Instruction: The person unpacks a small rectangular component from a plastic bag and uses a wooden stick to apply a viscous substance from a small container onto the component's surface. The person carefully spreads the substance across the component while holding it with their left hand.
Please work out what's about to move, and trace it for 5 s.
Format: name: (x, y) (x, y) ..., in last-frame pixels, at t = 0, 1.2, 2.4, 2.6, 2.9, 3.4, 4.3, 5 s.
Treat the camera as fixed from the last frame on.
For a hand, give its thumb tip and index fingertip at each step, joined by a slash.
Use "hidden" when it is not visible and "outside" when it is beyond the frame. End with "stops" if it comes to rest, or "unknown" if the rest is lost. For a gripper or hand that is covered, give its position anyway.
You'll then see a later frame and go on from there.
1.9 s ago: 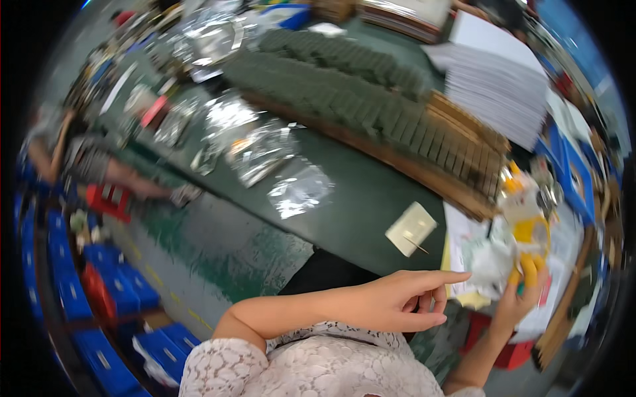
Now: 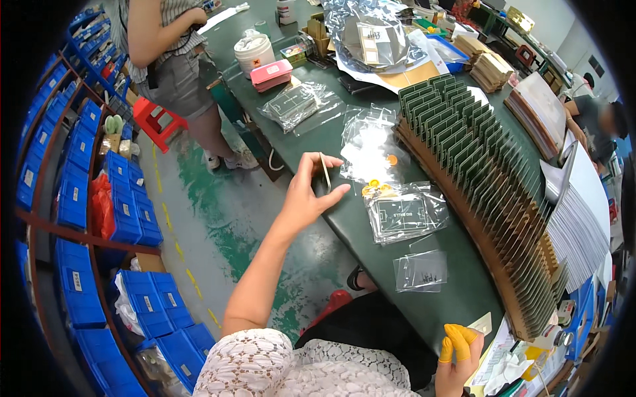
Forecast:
thin rectangular board: (326, 174) (397, 302) hidden hidden hidden hidden hidden hidden
stack of green boards in clear plastic bags: (292, 105) (292, 105) (292, 105) (292, 105) (292, 105) (309, 99) (340, 194) (397, 308)
left hand: (345, 184)/(330, 166) (418, 312)/(417, 291) (344, 129)/(329, 98) (328, 79)/(318, 59) (331, 79)/(312, 64) (299, 119)/(282, 92) (364, 214)/(350, 187) (428, 305)/(427, 290)
right hand: (442, 341)/(448, 330) (373, 339)/(425, 269) (419, 320)/(439, 305) (417, 318)/(435, 304) (418, 319)/(434, 305) (420, 319)/(432, 306) (420, 321)/(437, 306) (360, 349)/(430, 262)

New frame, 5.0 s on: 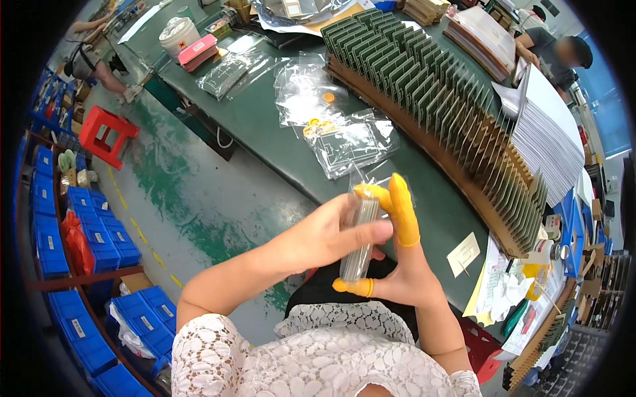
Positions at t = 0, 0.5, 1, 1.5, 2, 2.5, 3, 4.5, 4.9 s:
stack of green boards in clear plastic bags: (360, 236) (383, 223) (389, 224) (385, 215) (384, 219) (382, 247) (388, 248) (396, 232) (402, 228)
left hand: (393, 225)/(393, 215) (362, 182)/(390, 204) (366, 214)/(397, 217) (376, 198)/(388, 217) (379, 215)/(387, 216) (383, 251)/(385, 241) (392, 248)/(379, 246) (396, 216)/(383, 234) (375, 265)/(388, 230)
right hand: (341, 295)/(384, 181) (359, 279)/(416, 153) (367, 284)/(429, 156) (376, 271)/(427, 159) (394, 287)/(439, 168) (425, 216)/(418, 202) (439, 229)/(428, 218) (430, 203)/(425, 196) (447, 216)/(442, 205)

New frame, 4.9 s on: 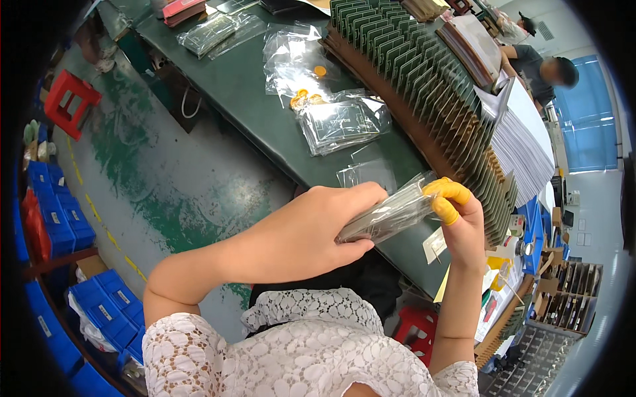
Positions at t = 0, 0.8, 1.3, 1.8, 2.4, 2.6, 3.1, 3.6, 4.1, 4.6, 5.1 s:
stack of green boards in clear plastic bags: (389, 212) (396, 215) (366, 195) (394, 178) (382, 231) (384, 225) (379, 224) (398, 216) (401, 227) (395, 221) (401, 217)
green board with soccer pitch print: hidden (402, 211) (448, 198) (419, 198) stops
left hand: (367, 249)/(381, 213) (383, 230)/(381, 212) (340, 195)/(358, 176) (377, 202)/(386, 159) (351, 234)/(379, 214) (360, 233)/(384, 203) (354, 238)/(376, 201) (364, 228)/(376, 199) (368, 236)/(377, 221) (362, 236)/(366, 219) (382, 247)/(379, 225)
right hand: (435, 204)/(430, 192) (438, 182)/(433, 177) (478, 188)/(478, 172) (431, 218)/(463, 150) (390, 243)/(400, 210) (384, 242)/(405, 196) (378, 244)/(400, 195) (410, 235)/(416, 212) (413, 236)/(406, 212) (409, 232)/(405, 205) (414, 221)/(396, 197)

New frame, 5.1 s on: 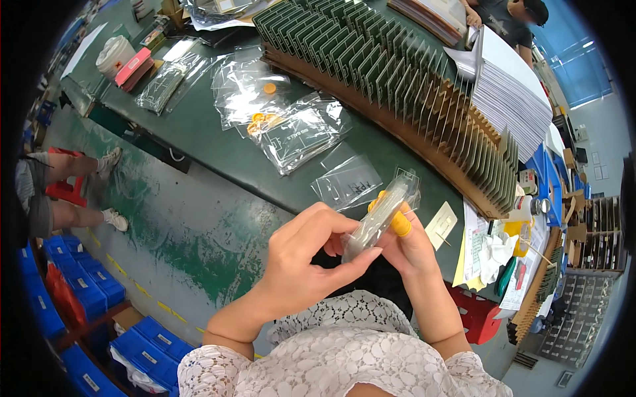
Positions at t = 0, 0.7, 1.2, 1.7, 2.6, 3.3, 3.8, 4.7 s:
stack of green boards in clear plastic bags: (379, 217) (363, 213) (354, 202) (353, 205) (304, 131) stops
green board with soccer pitch print: (406, 186) (406, 186) hidden hidden (409, 193) (420, 221) (417, 231) (457, 231)
left hand: (366, 253)/(352, 233) (374, 255)/(343, 175) (321, 188)/(339, 183) (320, 192)/(336, 180) (369, 213)/(381, 186) (418, 218)/(413, 190) (410, 238)/(410, 227) (383, 195)/(396, 173)
right hand: (399, 215)/(377, 193) (386, 199)/(355, 197) (389, 175)/(373, 177) (392, 182)/(370, 178) (414, 219)/(426, 188) (413, 265)/(421, 230) (440, 249)/(450, 215) (474, 236)/(478, 226)

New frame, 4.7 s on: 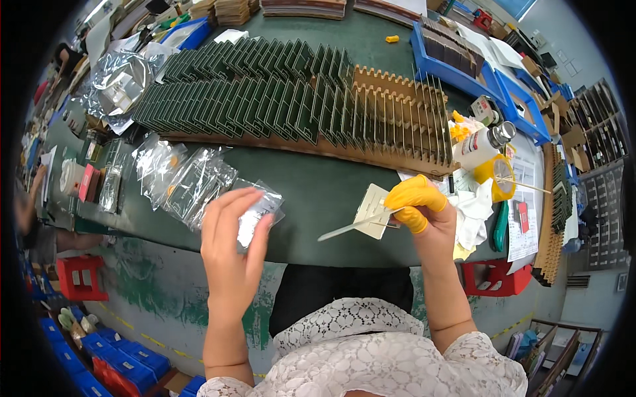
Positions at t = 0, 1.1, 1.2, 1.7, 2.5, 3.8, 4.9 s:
green board with soccer pitch print: (358, 224) (398, 263) (394, 260) (378, 267) (331, 266) (322, 262) (319, 277)
teal utility knife: (500, 225) (514, 232) (519, 240) (439, 265) (402, 257) (395, 251) (442, 211)
left hand: (263, 219)/(260, 195) (404, 281)/(397, 227) (402, 274)/(397, 223) (385, 295)/(384, 235) (348, 294)/(339, 233) (340, 286)/(329, 228) (290, 235)/(344, 237)
right hand: (394, 218)/(394, 204) (518, 234)/(515, 227) (527, 245)/(517, 234) (437, 287)/(441, 250) (407, 278)/(404, 241) (404, 270)/(398, 236) (420, 234)/(438, 198)

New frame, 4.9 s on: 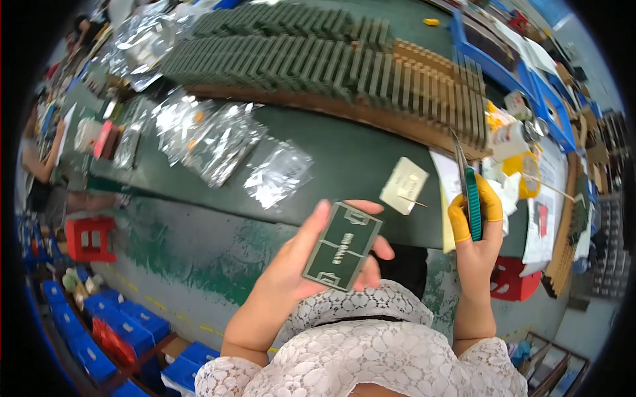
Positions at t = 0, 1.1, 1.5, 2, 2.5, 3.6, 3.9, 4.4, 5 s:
green board with soccer pitch print: (343, 246) (454, 240) (477, 235) (461, 211) (438, 223) (414, 226) (426, 213) (398, 238) (342, 213)
teal utility knife: (471, 194) (524, 236) stops
crumpled white cloth: (505, 194) (495, 200) (489, 196) (492, 197) stops
left hand: (316, 199)/(372, 207) (461, 204)/(469, 232) (491, 200)/(488, 228) (459, 169)/(478, 202) (434, 257)/(456, 200) (421, 228)/(407, 184) (417, 276)/(409, 194) (388, 241)/(411, 216) (347, 217)/(347, 185)
right hand: (448, 214)/(469, 179) (506, 206)/(514, 203) (489, 222)/(491, 210) (511, 206)/(521, 192) (478, 218)/(481, 201) (402, 274)/(425, 183) (407, 261)/(438, 164) (415, 255)/(433, 187) (423, 217)/(424, 212)

